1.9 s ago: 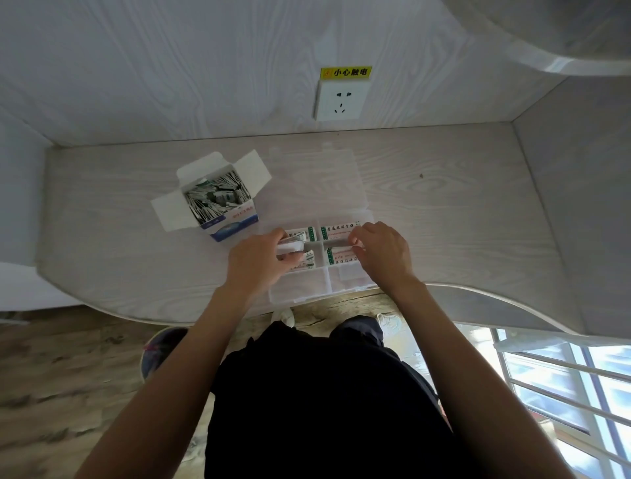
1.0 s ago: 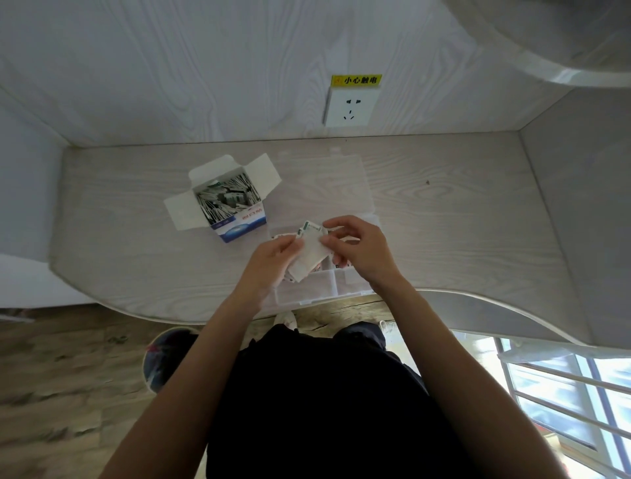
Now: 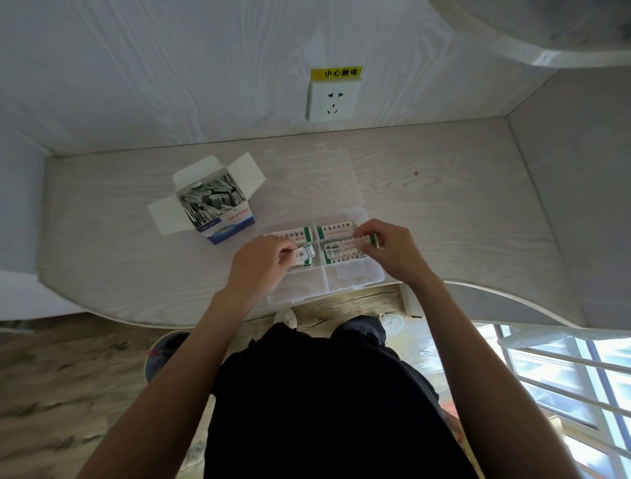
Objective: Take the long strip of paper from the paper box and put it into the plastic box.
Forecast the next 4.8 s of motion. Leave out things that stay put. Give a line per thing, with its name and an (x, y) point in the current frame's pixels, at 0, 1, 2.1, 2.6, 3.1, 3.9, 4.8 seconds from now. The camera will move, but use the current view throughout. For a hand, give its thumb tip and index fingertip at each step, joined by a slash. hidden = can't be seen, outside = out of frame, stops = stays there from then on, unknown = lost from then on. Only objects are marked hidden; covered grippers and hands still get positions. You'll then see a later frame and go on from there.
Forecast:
white and green paper strip: (350, 246) (337, 254) hidden hidden hidden hidden (343, 252)
bunch of white and green paper strips: hidden hidden hidden hidden hidden (218, 187) (225, 155)
left hand: (293, 247)/(296, 243) (295, 255)/(286, 243) (224, 233)/(175, 183) (216, 223)/(178, 185) (216, 224)/(175, 186) (217, 222)/(173, 183) (204, 132)/(204, 117)
right hand: (358, 245)/(354, 238) (337, 243)/(329, 237) (251, 188)/(248, 184) (203, 185)/(203, 191) (211, 193)/(216, 179) (223, 172)/(214, 171) (246, 140)/(244, 134)

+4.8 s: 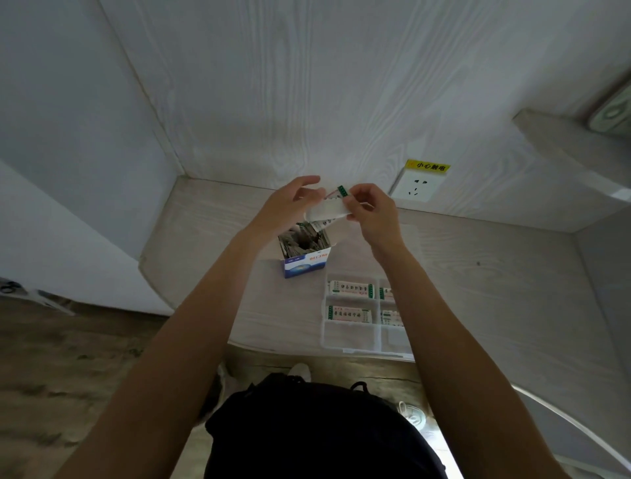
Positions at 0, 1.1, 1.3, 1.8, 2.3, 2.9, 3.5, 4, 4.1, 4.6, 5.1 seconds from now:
bunch of white and green paper strips: (328, 206) (379, 291) (381, 301) (356, 290) (350, 285) (365, 287) (363, 286) (374, 294) (373, 299) (390, 296) (356, 302)
white and green paper strip: hidden hidden (395, 293) (416, 289) (410, 312) hidden hidden hidden hidden hidden hidden
white and green paper strip: hidden hidden hidden hidden hidden hidden (380, 302) (379, 309) (382, 313) (403, 319) (423, 310)
left hand: (321, 187)/(321, 175) (377, 304)/(378, 291) (378, 312)/(385, 298) (351, 295)/(355, 289) (342, 290)/(345, 281) (362, 293)/(362, 285) (362, 294)/(365, 282) (366, 287)/(373, 288) (369, 292)/(376, 289) (392, 303)/(394, 295) (352, 297)/(352, 296)
right hand: (348, 199)/(348, 195) (391, 270)/(392, 283) (403, 283)/(400, 281) (433, 287)/(423, 285) (409, 308)/(408, 306) (382, 292)/(389, 286) (393, 294)/(397, 282) (386, 298)/(390, 294) (387, 301)/(389, 289) (408, 309)/(407, 303) (434, 305)/(439, 301)

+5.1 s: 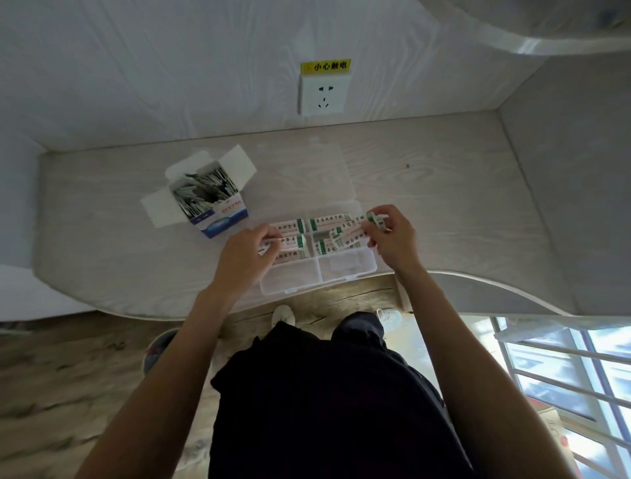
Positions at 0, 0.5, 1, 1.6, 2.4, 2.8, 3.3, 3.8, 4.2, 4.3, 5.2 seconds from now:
bunch of white and green paper strips: (284, 243) (290, 252) (290, 253) hidden hidden hidden (290, 253) (283, 256) stops
white and green paper strip: (356, 230) (340, 241) (332, 245) (331, 245) (340, 243) (333, 245) (329, 248) hidden hidden hidden hidden
left hand: (280, 239)/(281, 237) (282, 247)/(273, 246) (285, 253)/(275, 241) (319, 248)/(313, 240) (328, 236)/(321, 230) (305, 235)/(301, 237) (283, 242)/(275, 240) (213, 217)/(166, 174) (212, 212)/(173, 180) stops
right hand: (366, 223)/(369, 217) (349, 229)/(359, 229) (337, 234)/(336, 228) (331, 236)/(322, 230) (367, 236)/(360, 233) (344, 236)/(345, 237) (340, 234)/(342, 232) (203, 179)/(213, 162) (204, 176)/(202, 171) (196, 181)/(191, 175) (207, 159)/(218, 163)

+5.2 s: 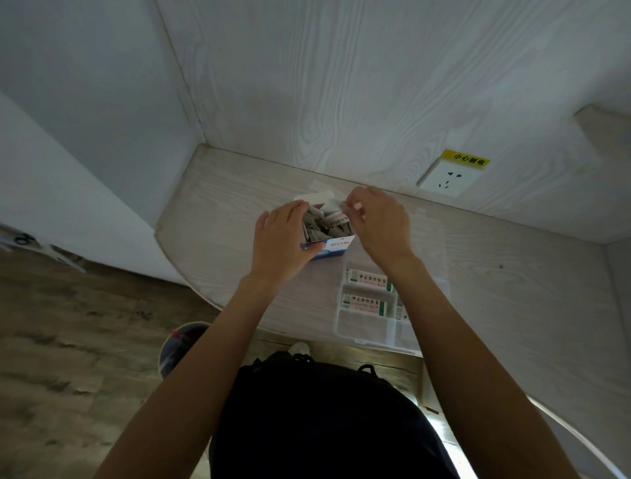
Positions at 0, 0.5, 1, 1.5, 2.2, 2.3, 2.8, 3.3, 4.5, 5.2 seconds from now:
bunch of white and green paper strips: (335, 210) (370, 194) (388, 265) (387, 280) (375, 281) (382, 285) (373, 298) (366, 301) (364, 300) (359, 302)
white and green paper strip: hidden (368, 206) (403, 273) (454, 294) (419, 314) stops
left hand: (322, 241)/(304, 203) (330, 197)/(316, 169) (405, 268)/(415, 259) (402, 273)/(403, 273) (376, 283)/(384, 271) (378, 290)/(393, 278) (369, 310)/(376, 287) (351, 299)/(356, 288) (349, 298)/(350, 289) (306, 244)/(293, 197)
right hand: (345, 199)/(350, 205) (391, 203)/(389, 209) (416, 256)/(420, 253) (479, 294)/(481, 291) (440, 299)/(440, 300) (429, 290)/(428, 291) (391, 299)/(394, 292) (388, 293)/(381, 288) (389, 299)/(379, 289) (345, 223)/(345, 217)

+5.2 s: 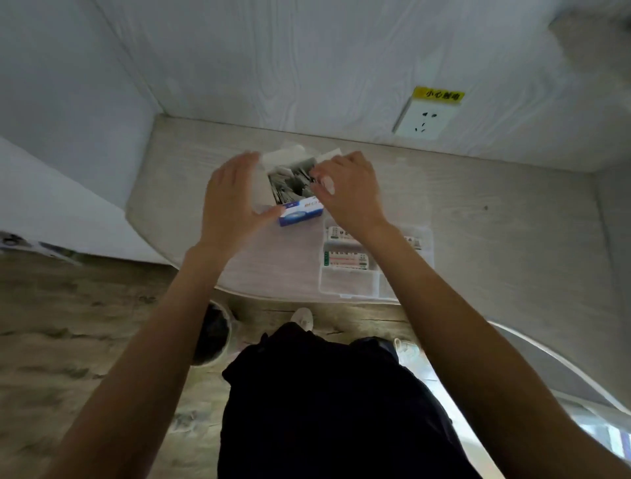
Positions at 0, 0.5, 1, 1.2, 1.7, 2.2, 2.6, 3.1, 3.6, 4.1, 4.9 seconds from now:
blue and white paper box: (297, 193) (272, 202) (263, 207) (262, 208) (268, 200) (256, 188) stops
bunch of white and green paper strips: hidden hidden hidden hidden (271, 179) (297, 150) (349, 197) (370, 227) (396, 247) (404, 242) (407, 236)
left hand: (277, 207)/(257, 159) (273, 218)/(246, 180) (269, 223)/(238, 187) (270, 224)/(236, 187) (262, 219)/(231, 183) (254, 209)/(213, 171) (334, 196)/(342, 190) (368, 227)/(369, 219) (393, 248)/(400, 237) (398, 236)/(401, 231) (392, 241)/(391, 223)
right hand: (313, 179)/(314, 174) (281, 184)/(270, 184) (260, 181)/(259, 182) (255, 185)/(254, 188) (270, 166)/(285, 174) (305, 146)/(304, 142) (356, 196)/(357, 187) (432, 232)/(434, 226) (404, 244)/(404, 241) (413, 234)/(414, 234) (419, 233)/(424, 224)

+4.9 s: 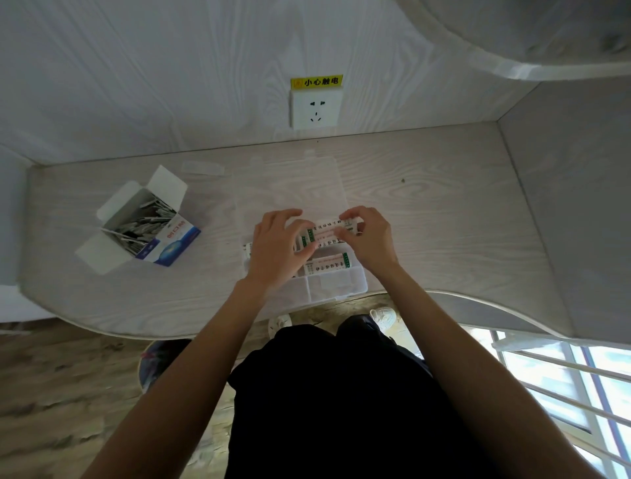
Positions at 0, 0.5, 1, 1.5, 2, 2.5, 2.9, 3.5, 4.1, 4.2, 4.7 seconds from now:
bunch of white and green paper strips: (328, 232) (327, 228) (326, 237) (322, 238) (322, 241) (302, 247) stops
white and green paper strip: (203, 168) (203, 168) (203, 168) (203, 168) (203, 168) (203, 168) (203, 168) (208, 165) (205, 167) (205, 169) (191, 188)
left hand: (314, 242)/(309, 224) (316, 233)/(312, 220) (310, 237)/(307, 230) (310, 235)/(305, 229) (313, 239)/(309, 230) (236, 224)/(234, 207) (162, 234)/(128, 211) (158, 235)/(126, 214) (158, 236)/(124, 213) (159, 237)/(126, 213) (151, 225)/(149, 203)
right hand: (337, 227)/(341, 217) (333, 226)/(335, 217) (330, 230)/(330, 224) (327, 229)/(331, 219) (332, 227)/(333, 223) (292, 209)/(289, 204) (214, 172)/(211, 151) (233, 179)/(229, 180) (217, 173)/(216, 170) (221, 165)/(222, 162) (207, 190)/(203, 191)

